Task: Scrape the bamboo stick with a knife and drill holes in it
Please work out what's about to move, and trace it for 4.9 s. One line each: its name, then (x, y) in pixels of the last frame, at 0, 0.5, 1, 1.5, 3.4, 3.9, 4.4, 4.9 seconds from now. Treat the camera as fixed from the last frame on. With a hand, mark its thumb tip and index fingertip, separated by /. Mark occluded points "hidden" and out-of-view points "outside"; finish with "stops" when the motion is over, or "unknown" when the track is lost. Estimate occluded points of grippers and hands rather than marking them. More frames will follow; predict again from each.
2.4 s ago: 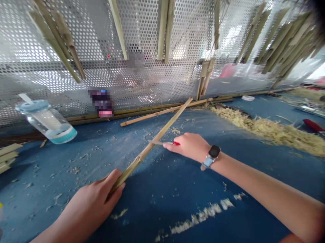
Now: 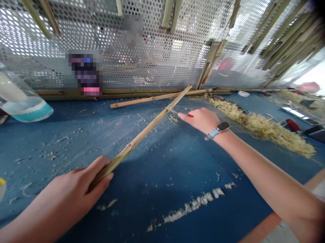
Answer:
long pale bamboo stick: (139, 138) (137, 139) (138, 138) (137, 137) hidden hidden (138, 139) (127, 141)
red-handled knife: (185, 115) (174, 125) (175, 123) (185, 111) (180, 113) (172, 127) (173, 123) (187, 115)
right hand: (173, 118)/(190, 127) (168, 123)/(185, 131) (167, 122)/(183, 130) (172, 115)/(187, 125) (174, 114)/(189, 123) (169, 121)/(185, 130) (164, 125)/(182, 135) (177, 114)/(192, 127)

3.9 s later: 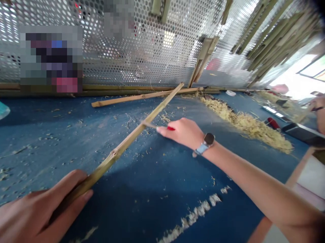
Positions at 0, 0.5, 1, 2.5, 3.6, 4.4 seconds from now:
long pale bamboo stick: hidden (127, 143) (113, 149) (125, 160) (124, 166) (123, 166)
red-handled knife: (166, 128) (167, 124) (181, 115) (148, 170) (138, 205) (148, 174)
right hand: (161, 122)/(179, 131) (157, 126)/(176, 136) (171, 114)/(186, 127) (132, 186)/(158, 185) (126, 205)/(159, 198) (137, 181)/(166, 183)

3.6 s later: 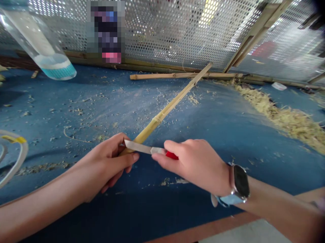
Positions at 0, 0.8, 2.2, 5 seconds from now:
red-handled knife: (162, 152) (174, 134) (172, 141) (174, 137)
left hand: (143, 153)/(130, 158) (144, 151)/(129, 151) (139, 154)/(128, 157) (137, 152)/(127, 153)
right hand: (156, 147)/(179, 154) (164, 136)/(187, 145) (161, 144)/(186, 152) (164, 137)/(186, 147)

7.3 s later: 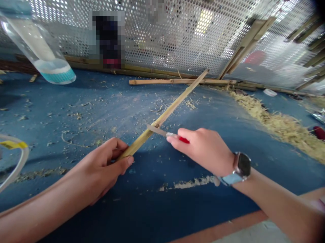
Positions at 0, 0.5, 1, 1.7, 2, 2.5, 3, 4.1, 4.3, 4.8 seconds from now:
long pale bamboo stick: (156, 125) (157, 126) (157, 126) (156, 127) (157, 125) (160, 124) (160, 124) (161, 125) (163, 125) (153, 113)
red-handled knife: (176, 137) (169, 146) (165, 151) (171, 143) (170, 144) (166, 153) (174, 140) (170, 142) (164, 153) (179, 125)
right hand: (163, 142)/(184, 152) (161, 146)/(182, 153) (159, 147)/(180, 155) (162, 143)/(183, 153) (161, 145)/(183, 154) (162, 144)/(184, 153) (163, 140)/(185, 151) (162, 143)/(181, 151) (160, 147)/(181, 154) (169, 127)/(187, 137)

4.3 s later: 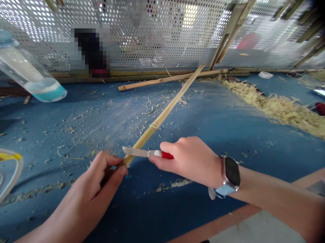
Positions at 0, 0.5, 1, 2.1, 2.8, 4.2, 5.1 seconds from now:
long pale bamboo stick: (154, 126) (143, 116) (147, 112) (136, 129) (137, 132) (137, 126) (137, 126)
red-handled knife: (158, 154) (171, 126) (181, 99) (172, 111) (175, 113) (184, 101) (187, 100)
left hand: (125, 166)/(121, 168) (104, 153)/(101, 156) (157, 117)/(150, 113) (139, 136)/(131, 142) (141, 134)/(134, 141) (139, 131)/(129, 142) (141, 132)/(128, 142)
right hand: (153, 149)/(176, 153) (159, 128)/(179, 135) (173, 102)/(186, 113) (164, 117)/(180, 125) (170, 113)/(188, 122) (178, 105)/(193, 110) (181, 101)/(195, 105)

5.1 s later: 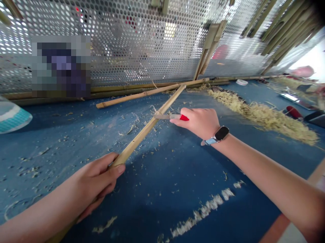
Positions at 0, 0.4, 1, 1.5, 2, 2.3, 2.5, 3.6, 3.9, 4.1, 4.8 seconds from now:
long pale bamboo stick: (125, 155) (123, 158) (122, 159) (119, 164) (114, 165) (115, 163) (113, 160) (119, 159) stops
red-handled knife: (178, 117) (192, 109) (203, 120) (197, 116) (158, 142) (158, 143) (161, 135) (160, 140) (162, 138) (168, 131) (178, 117)
left hand: (129, 164)/(115, 176) (128, 164)/(111, 182) (127, 165)/(113, 178) (128, 162)/(127, 170) (122, 159)/(119, 174) (123, 159)/(120, 172) (121, 157)/(119, 170) (125, 157)/(116, 180) (123, 157)/(112, 185) (123, 156)/(114, 183) (125, 158)/(112, 184)
right hand: (171, 117)/(186, 119) (187, 110)/(196, 117) (159, 110)/(160, 114) (194, 120)/(197, 117) (156, 142)/(170, 147) (157, 137)/(173, 144) (156, 137)/(174, 141) (155, 142)/(173, 145) (156, 141)/(173, 145) (158, 138)/(175, 143) (169, 123)/(182, 130)

